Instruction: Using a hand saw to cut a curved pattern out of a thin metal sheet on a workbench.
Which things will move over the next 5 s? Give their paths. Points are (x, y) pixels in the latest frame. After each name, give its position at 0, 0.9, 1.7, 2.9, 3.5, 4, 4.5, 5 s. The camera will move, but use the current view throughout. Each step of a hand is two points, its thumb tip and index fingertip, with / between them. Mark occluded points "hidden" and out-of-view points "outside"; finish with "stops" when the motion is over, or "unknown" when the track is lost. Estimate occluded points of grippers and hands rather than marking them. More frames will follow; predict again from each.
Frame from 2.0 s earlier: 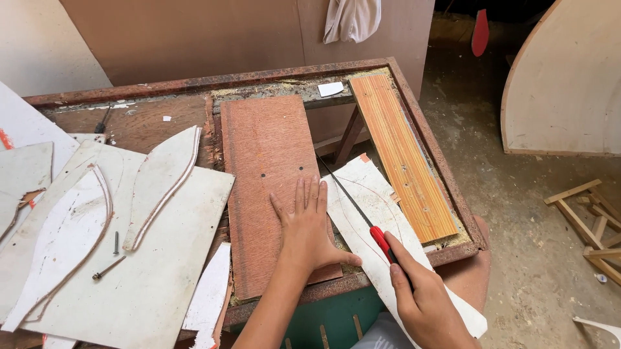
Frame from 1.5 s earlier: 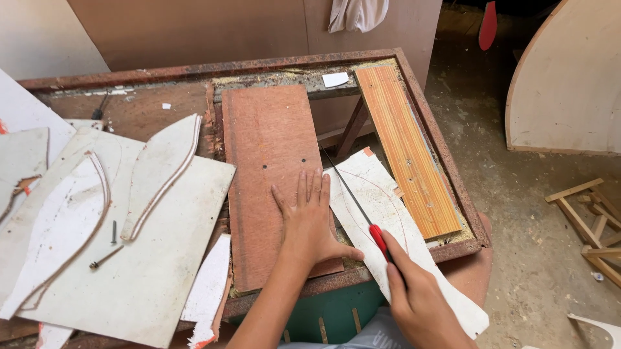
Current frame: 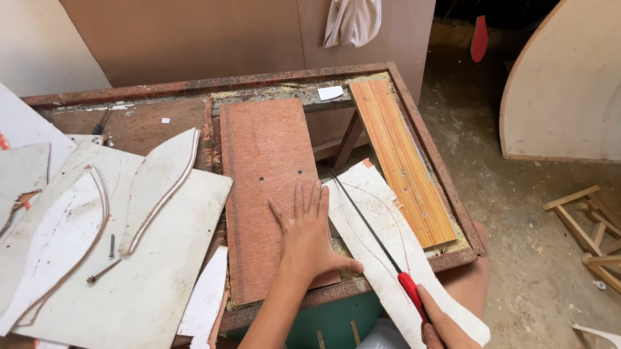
hand saw with red handle: (395, 265) (396, 274) (384, 268) (392, 272) (382, 260) (387, 266) (372, 239) (373, 230)
right hand: (431, 328)/(418, 293) (435, 326)/(411, 298) (411, 320)/(397, 281) (421, 322)/(408, 287) (405, 304)/(393, 266) (409, 311)/(395, 272) (389, 284)/(382, 246) (391, 273)/(385, 235)

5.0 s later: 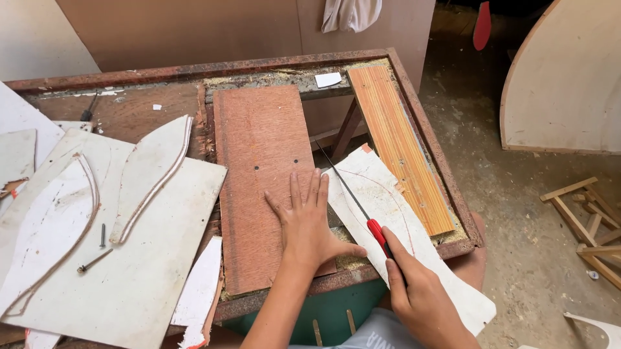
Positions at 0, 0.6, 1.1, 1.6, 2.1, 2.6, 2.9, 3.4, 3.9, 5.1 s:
hand saw with red handle: (370, 220) (369, 156) (385, 233) (387, 239) (390, 239) (378, 230) (347, 184) (345, 176) (376, 199) (414, 261)
left hand: (369, 254)/(324, 172) (371, 254)/(325, 175) (373, 248)/(322, 173) (374, 250)/(324, 174) (373, 249)/(324, 174) (374, 248)/(326, 174) (363, 241)/(327, 178) (362, 249)/(327, 180) (374, 247)/(326, 174) (374, 246)/(328, 173)
right hand: (387, 264)/(382, 226) (385, 206)/(383, 173) (412, 283)/(404, 249) (416, 288)/(407, 254) (426, 295)/(414, 252) (405, 276)/(387, 237) (365, 213)/(353, 184) (364, 199)/(354, 178) (403, 244)/(394, 212) (457, 319)/(442, 282)

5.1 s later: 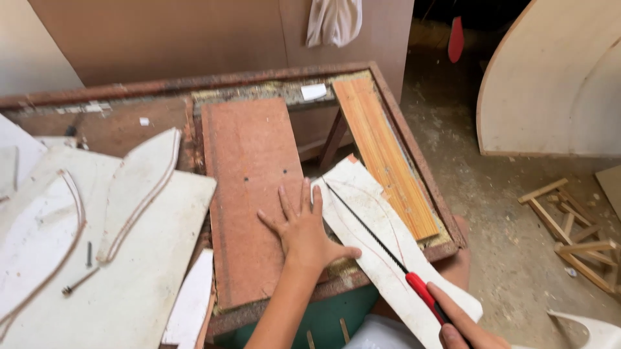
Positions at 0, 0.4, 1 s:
hand saw with red handle: (402, 268) (391, 262) (380, 246)
right hand: (446, 322)/(430, 286) (435, 317)/(417, 279) (408, 290)/(394, 252)

